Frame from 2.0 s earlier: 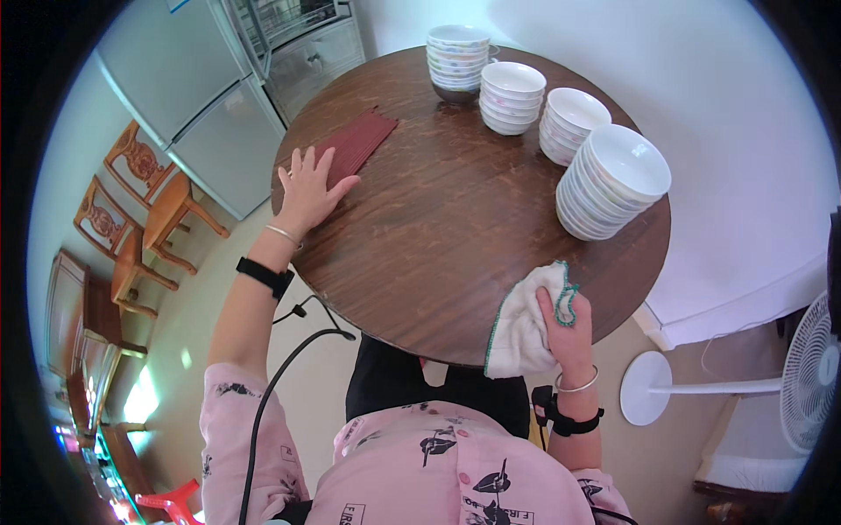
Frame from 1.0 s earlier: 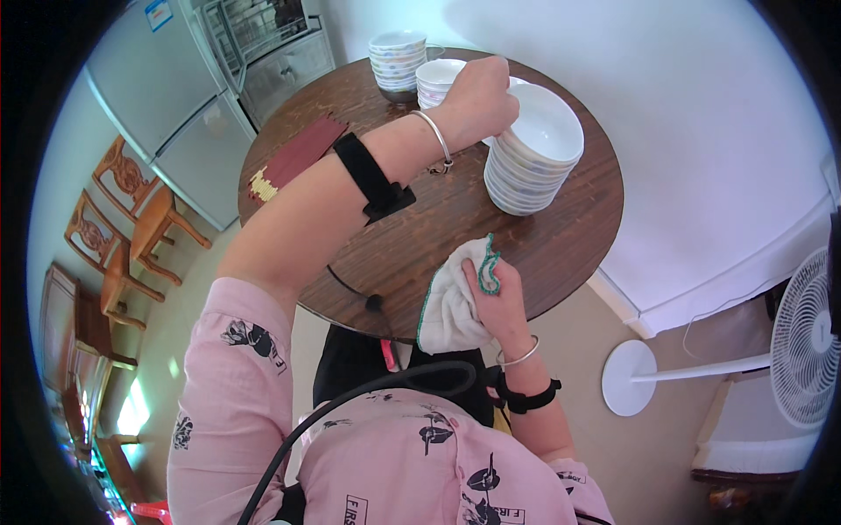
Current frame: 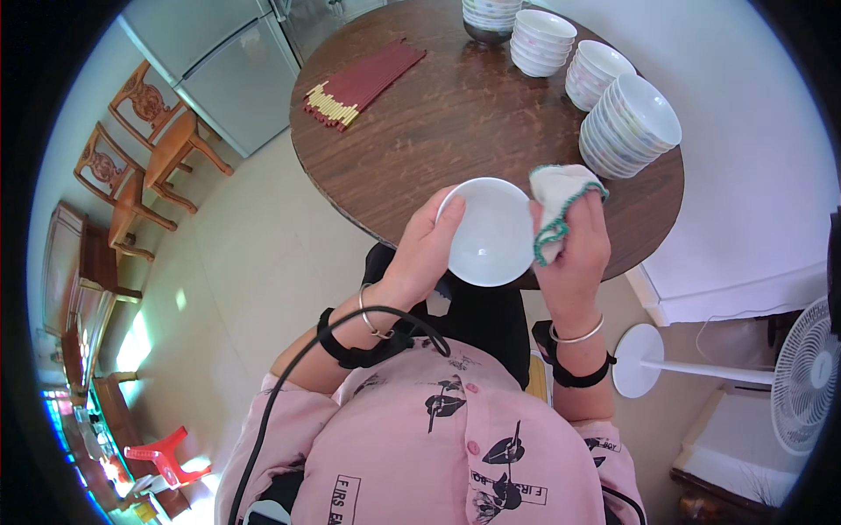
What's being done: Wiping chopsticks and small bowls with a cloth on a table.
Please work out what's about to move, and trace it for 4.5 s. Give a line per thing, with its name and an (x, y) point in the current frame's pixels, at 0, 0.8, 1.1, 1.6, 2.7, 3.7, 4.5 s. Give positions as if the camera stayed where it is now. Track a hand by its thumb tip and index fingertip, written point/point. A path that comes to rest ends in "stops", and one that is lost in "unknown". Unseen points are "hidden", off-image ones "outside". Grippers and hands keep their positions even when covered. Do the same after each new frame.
white cloth with green trim: (560, 199) (495, 198) (530, 223) (509, 247) (555, 202) (539, 244) (564, 236)
small white bowl: (488, 232) (497, 256) (506, 205) (499, 203) (494, 234) (494, 221) (418, 87)
left hand: (464, 204)/(478, 196) (482, 221)/(498, 202) (479, 182)/(489, 155) (482, 193)/(489, 167) (491, 219)/(495, 194) (492, 208)/(496, 219) (401, 91)/(405, 107)
right hand: (540, 209)/(554, 190) (514, 215)/(507, 185) (527, 215)/(540, 187) (512, 229)/(533, 205) (551, 212)/(542, 188) (542, 214)/(531, 199) (573, 216)/(564, 211)

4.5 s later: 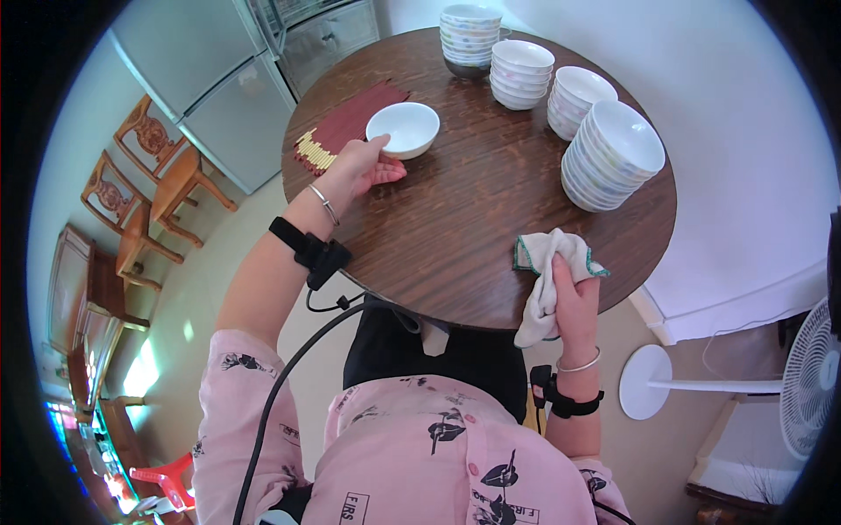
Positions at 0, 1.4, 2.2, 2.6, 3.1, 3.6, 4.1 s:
white cloth with green trim: (549, 276) (559, 277) (484, 267) (490, 250) (520, 256) (510, 281) (523, 269)
small white bowl: (626, 139) (609, 130) (494, 249) (496, 253) (482, 255) (471, 244) (469, 251)
left hand: (386, 136)/(392, 152) (559, 111)/(549, 107) (467, 227)/(480, 217) (470, 232)/(483, 220) (463, 239)/(468, 217) (450, 227)/(451, 202) (455, 227)/(462, 217)
right hand: (557, 255)/(549, 250) (572, 257)/(567, 246) (503, 266)/(494, 251) (489, 272)/(490, 254) (515, 255)/(524, 238) (495, 258)/(506, 254) (503, 256)/(519, 233)

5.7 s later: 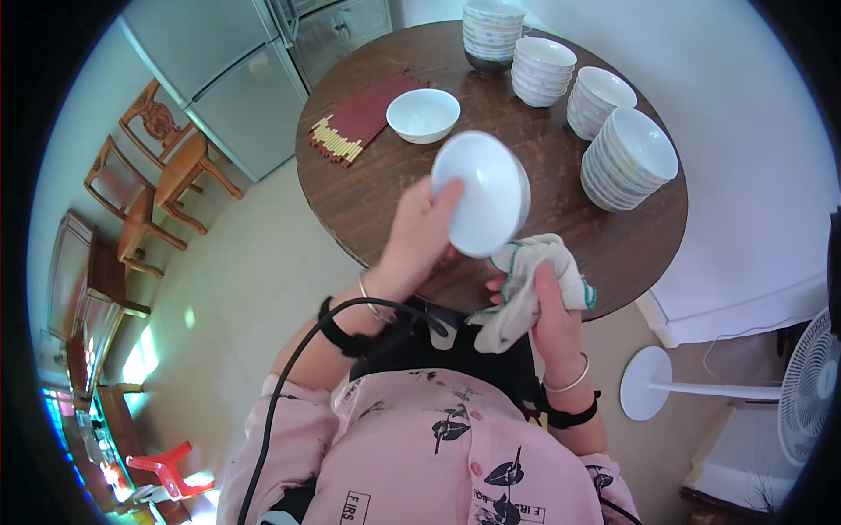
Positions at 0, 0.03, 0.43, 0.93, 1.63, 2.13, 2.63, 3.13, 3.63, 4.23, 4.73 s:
white cloth with green trim: (531, 283) (536, 285) (559, 286) (558, 288) (559, 289) (555, 289) (577, 281) (571, 248) (510, 268) (510, 247) (504, 239)
small white bowl: (481, 193) (476, 177) (416, 104) (421, 112) (428, 105) stops
small white bowl: (643, 146) (643, 146) (643, 146) (643, 146) (643, 146) (641, 144) (609, 165) (518, 244) (517, 261) (502, 251) (499, 272)
left hand: (462, 188)/(472, 198) (453, 174)/(463, 186) (388, 106)/(389, 120) (390, 118)/(387, 128) (564, 101)/(539, 92) (612, 122)/(599, 118) (553, 129)/(551, 123) (495, 214)/(504, 209) (500, 239)/(500, 220) (479, 221)/(488, 215) (489, 236)/(493, 224)
right hand: (546, 260)/(523, 250) (552, 261)/(527, 252) (585, 260)/(563, 255) (575, 264)/(558, 259) (569, 268)/(553, 261) (565, 267)/(550, 257) (608, 256)/(585, 244) (572, 240)/(584, 215) (512, 256)/(511, 233) (528, 248)/(529, 229) (523, 239)/(507, 196)

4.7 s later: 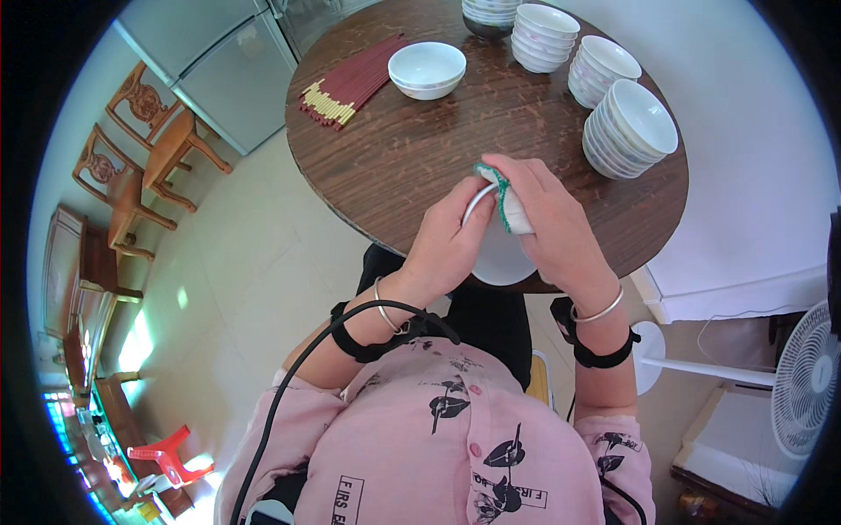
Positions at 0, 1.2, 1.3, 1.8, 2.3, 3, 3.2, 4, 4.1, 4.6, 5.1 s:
white cloth with green trim: (507, 202) (545, 233) (548, 227) (532, 300) (544, 239) (546, 262) (544, 263) (539, 265) (539, 264) (538, 267) (572, 259)
small white bowl: (502, 236) (508, 169) (503, 176) (515, 219) (497, 211) (426, 54) stops
small white bowl: (643, 119) (643, 119) (643, 119) (643, 119) (643, 119) (643, 119) (643, 119) (643, 119) (640, 119) (645, 107) (561, 202)
left hand: (491, 198)/(495, 187) (481, 157)/(485, 138) (484, 175)/(487, 156) (514, 203)/(520, 208) (495, 193)/(495, 210) (395, 62)/(398, 76) (392, 62)/(389, 77) (621, 102)/(584, 90) (624, 109)/(593, 97) (609, 76)/(599, 73) (515, 183)/(512, 169)
right hand: (526, 203)/(511, 157) (537, 217)/(545, 191) (533, 217)/(546, 191) (541, 208)/(520, 193) (549, 210)/(536, 200) (572, 227)/(564, 231) (566, 231)/(560, 233) (560, 232)/(559, 233) (560, 232)/(558, 232) (562, 229)/(560, 229) (610, 221)/(599, 202)

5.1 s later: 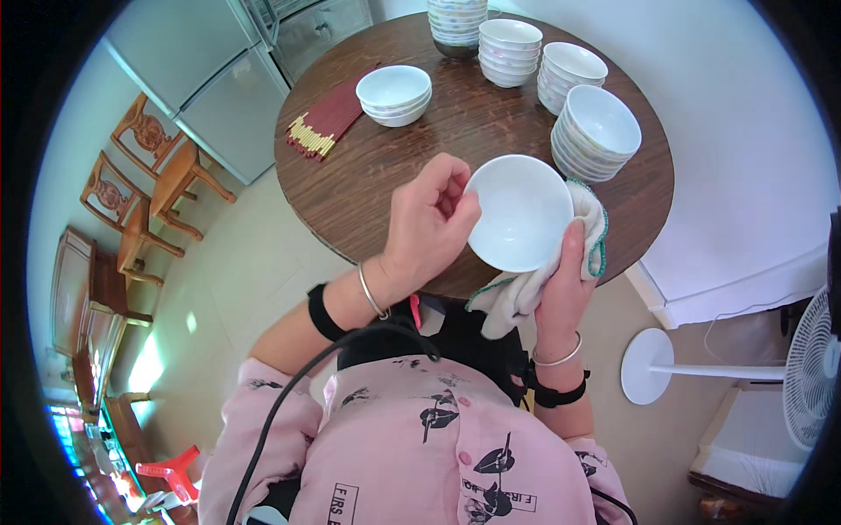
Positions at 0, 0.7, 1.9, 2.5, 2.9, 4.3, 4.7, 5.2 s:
white cloth with green trim: (541, 269) (465, 253) (508, 242) (494, 258) (490, 259) (507, 257) (488, 279) (497, 263)
small white bowl: (518, 213) (484, 226) (464, 211) (460, 211) (462, 214) (468, 223) (466, 212) (393, 76)
left hand: (474, 198)/(471, 185) (453, 201)/(470, 193) (446, 198)/(450, 173) (441, 193)/(449, 173) (448, 187)/(452, 175) (465, 210)/(473, 225) (460, 199)/(464, 209) (367, 83)/(368, 98)
right hand: (577, 227)/(566, 210) (478, 247)/(473, 235) (502, 219)/(506, 200) (496, 220)/(504, 211) (499, 218)/(509, 209) (518, 212)/(502, 204) (521, 222)/(499, 205) (529, 242)/(546, 216)

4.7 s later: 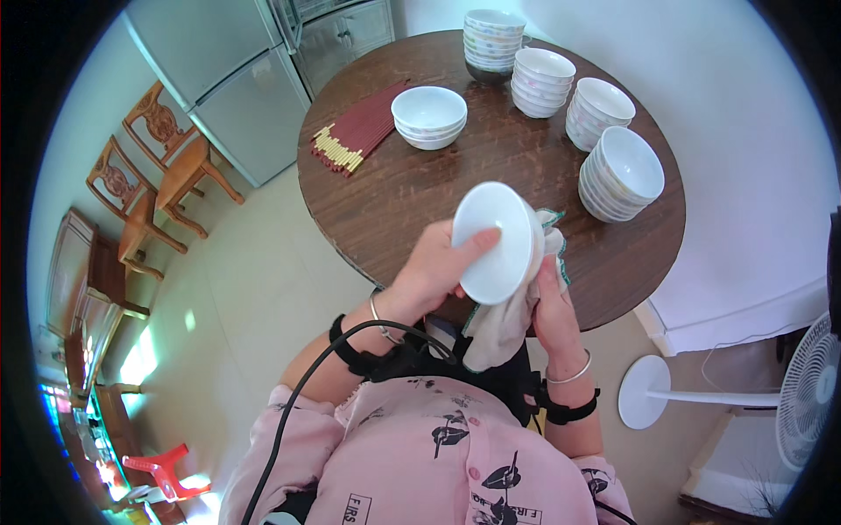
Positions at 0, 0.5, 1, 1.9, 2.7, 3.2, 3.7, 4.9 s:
white cloth with green trim: (513, 308) (519, 292) (517, 292) (515, 292) (533, 199) (522, 232) (537, 259) (491, 293)
small white bowl: (498, 243) (429, 96) (426, 105) stops
small white bowl: (631, 164) (631, 164) (631, 164) (632, 155) (507, 241) (511, 248) (505, 276) (491, 235)
left hand: (492, 229)/(493, 238) (399, 100)/(399, 115) (395, 94)/(376, 99) (600, 133)/(597, 125) (496, 230)/(486, 221) (497, 240)/(498, 221) (491, 252)/(496, 245) (463, 214)/(469, 196)
right hand: (549, 256)/(527, 237) (551, 273)/(568, 249) (551, 276)/(561, 261) (554, 274)/(560, 262) (534, 251)/(539, 221) (503, 257)/(504, 248) (565, 214)/(559, 185) (495, 259)/(490, 244)

